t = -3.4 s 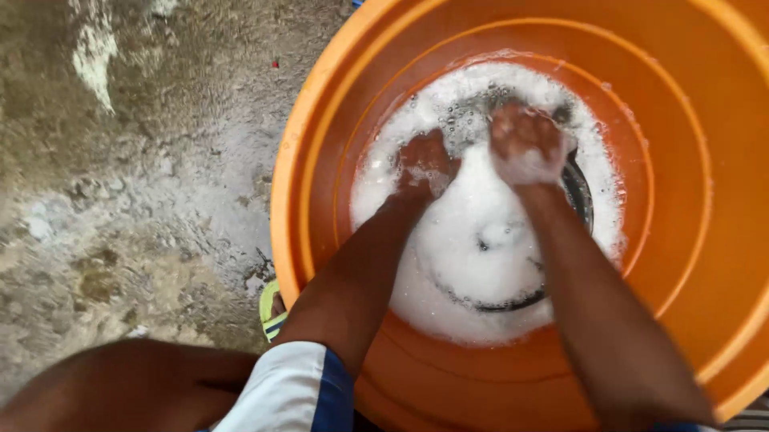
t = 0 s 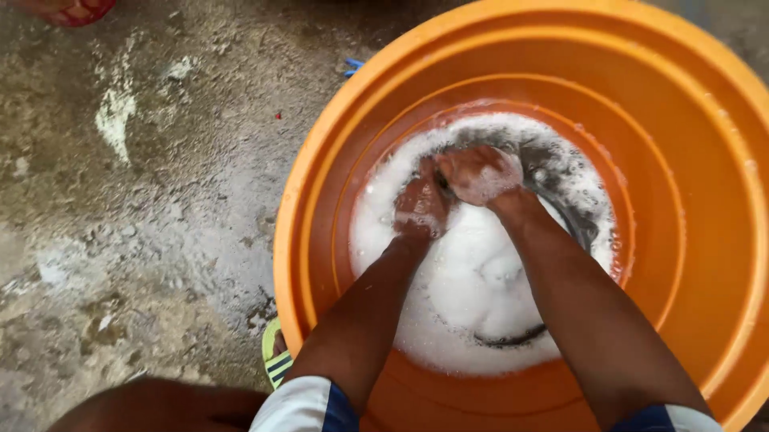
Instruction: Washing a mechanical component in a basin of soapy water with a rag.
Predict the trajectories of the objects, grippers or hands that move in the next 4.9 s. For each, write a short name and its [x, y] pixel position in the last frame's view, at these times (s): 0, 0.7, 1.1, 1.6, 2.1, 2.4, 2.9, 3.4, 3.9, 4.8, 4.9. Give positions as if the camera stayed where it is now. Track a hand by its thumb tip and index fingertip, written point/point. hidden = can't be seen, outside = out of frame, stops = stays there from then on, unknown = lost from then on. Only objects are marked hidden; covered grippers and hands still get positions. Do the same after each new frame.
dark round metal housing: [505, 246] [510, 243] [502, 244] [502, 248] [507, 253] [509, 253] [505, 253] [512, 250] [517, 253] [493, 232] [490, 232]
left hand: [455, 194]/[432, 170] [455, 183]/[445, 171] [480, 169]/[465, 153] [434, 195]/[430, 174] [436, 180]/[444, 181] [436, 158]/[441, 147] [477, 127]/[488, 124] [446, 221]/[429, 197] [451, 214]/[437, 182] [465, 179]/[445, 149] [455, 184]/[450, 152]
right hand: [452, 170]/[465, 171] [515, 146]/[531, 153] [495, 145]/[501, 152] [506, 149]/[507, 155] [507, 151]/[506, 152] [509, 148]/[508, 155] [507, 151]/[507, 157] [446, 175]/[465, 181] [430, 183]/[440, 179] [537, 164]/[555, 182] [530, 161]/[547, 171]

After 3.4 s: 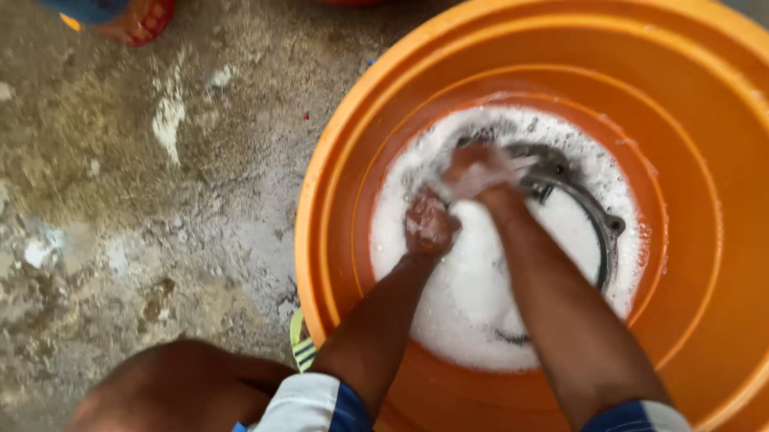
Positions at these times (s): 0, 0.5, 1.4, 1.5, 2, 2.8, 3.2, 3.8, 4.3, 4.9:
dark round metal housing: [523, 242] [523, 242] [501, 224] [499, 224] [500, 218] [490, 219] [492, 233] [487, 234] [484, 223] [493, 228]
left hand: [456, 217]/[438, 194] [457, 208]/[442, 178] [467, 172]/[447, 145] [461, 179]/[454, 148] [448, 170]/[438, 142] [439, 176]/[435, 153] [443, 185]/[435, 155] [450, 178]/[436, 154] [435, 174]/[429, 154] [453, 181]/[444, 145]
right hand: [448, 169]/[468, 175] [431, 177]/[444, 174] [544, 155]/[566, 172] [535, 152]/[556, 162] [533, 151]/[548, 171] [522, 151]/[534, 170] [476, 131]/[494, 150] [540, 160]/[546, 181] [495, 129]/[502, 147] [517, 141]/[519, 152]

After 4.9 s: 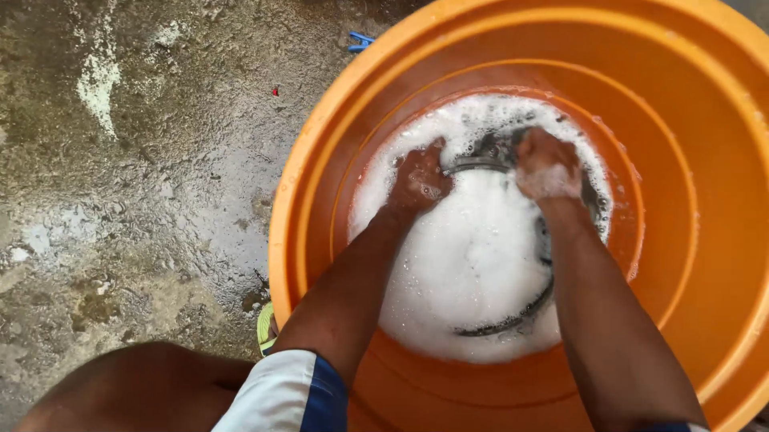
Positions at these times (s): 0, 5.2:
dark round metal housing: [487, 234] [605, 212]
left hand: [449, 182]/[439, 143] [675, 165]/[641, 108]
right hand: [519, 147]/[518, 157] [562, 234]/[547, 218]

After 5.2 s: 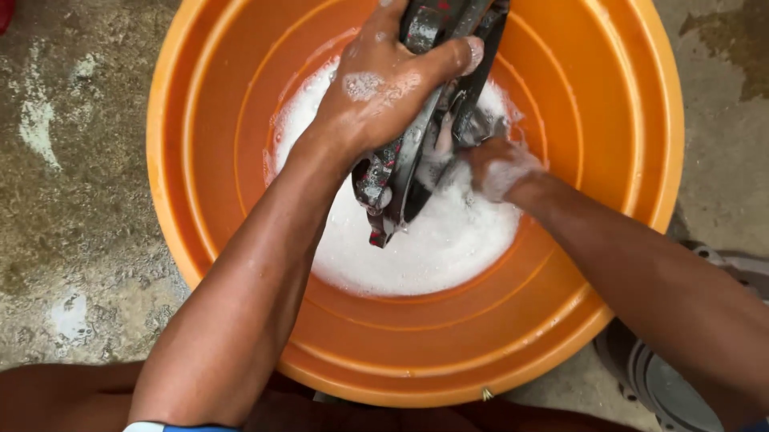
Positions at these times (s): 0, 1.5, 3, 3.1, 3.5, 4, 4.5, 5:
dark round metal housing: [439, 120] [435, 96] [426, 103] [431, 112] [423, 112] [426, 110] [440, 103] [444, 83]
soapy gray rag: [471, 134] hidden [477, 135] [477, 139] [473, 156] [476, 152] [473, 154] [493, 132]
left hand: [463, 55]/[445, 13] [479, 46]/outside [470, 46]/outside [475, 46]/[465, 8] [474, 56]/[456, 1] [484, 52]/[470, 7] [491, 63]/outside [509, 41]/outside
right hand: [487, 170]/[474, 159] [492, 135]/[481, 121] [530, 104]/[521, 112] [487, 111]/[484, 97] [484, 127]/[484, 112] [488, 135]/[489, 133] [491, 89]/[498, 80] [519, 77]/[518, 73]

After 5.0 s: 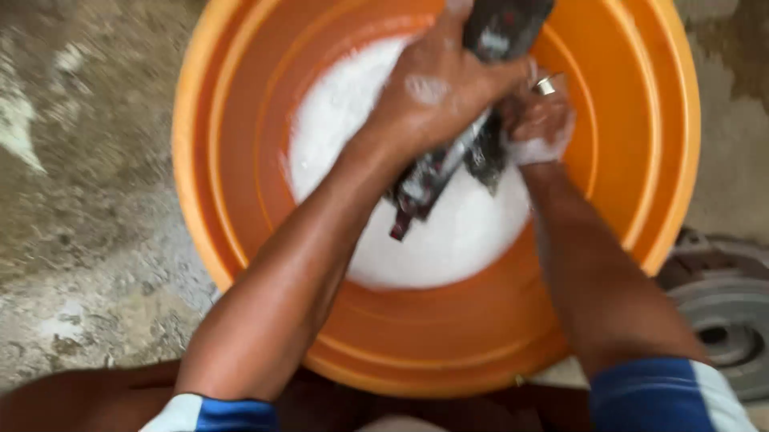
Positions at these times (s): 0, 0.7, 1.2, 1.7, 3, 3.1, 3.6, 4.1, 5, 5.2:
dark round metal housing: [463, 120] [461, 128] [468, 130] [456, 129] [469, 122] [475, 112] [472, 120] [471, 105] [462, 129] [454, 127]
soapy gray rag: [488, 156] [484, 172] [503, 132] [500, 86] [506, 86] [504, 87] [499, 85] [501, 78] [460, 151] [485, 100]
left hand: [521, 89]/[496, 17] [491, 90]/[465, 16] [482, 87]/[458, 18] [484, 87]/[447, 30] [507, 88]/[489, 9] [509, 87]/[491, 7] [502, 92]/[488, 10] [489, 94]/[465, 11] [484, 109]/[458, 23] [482, 113]/[456, 33]
right hand: [510, 108]/[509, 105] [490, 160]/[502, 144] [502, 112]/[514, 108] [501, 95]/[494, 77] [508, 74]/[511, 70] [496, 90]/[505, 69] [491, 90]/[503, 62] [492, 100]/[503, 76] [467, 149]/[464, 124] [478, 134]/[489, 96]

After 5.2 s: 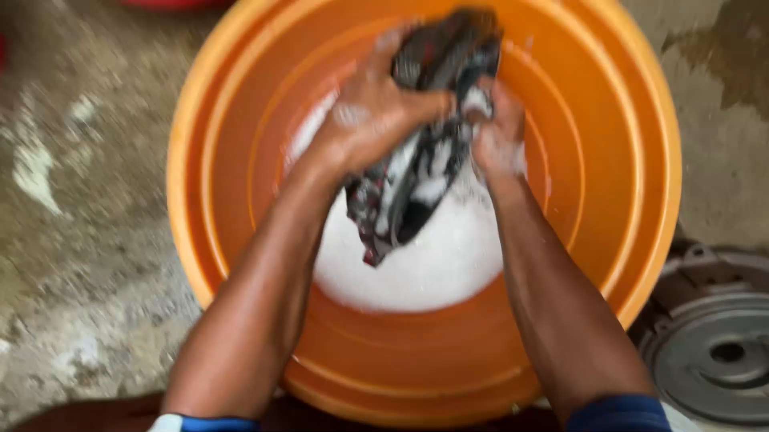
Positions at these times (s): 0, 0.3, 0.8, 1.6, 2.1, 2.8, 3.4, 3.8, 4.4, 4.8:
dark round metal housing: [421, 138] [429, 146] [429, 147] [436, 140] [430, 139] [426, 140] [426, 144] [432, 145] [434, 146] [427, 152]
soapy gray rag: [473, 106] [452, 158] [491, 115] [464, 158] [477, 169] [490, 160] [464, 172] [460, 170] [457, 179] [480, 161]
left hand: [443, 124]/[416, 46] [443, 121]/[422, 42] [457, 115]/[433, 24] [458, 108]/[444, 22] [444, 112]/[435, 30] [442, 103]/[417, 27] [444, 108]/[432, 36] [452, 108]/[436, 32] [461, 124]/[434, 33] [455, 113]/[447, 54]
right hand: [469, 140]/[477, 101] [460, 158]/[453, 139] [492, 125]/[490, 84] [490, 138]/[480, 118] [501, 149]/[480, 145] [480, 163]/[484, 147] [461, 179]/[448, 163] [474, 184]/[470, 155] [459, 178]/[470, 156] [461, 155]/[479, 140]

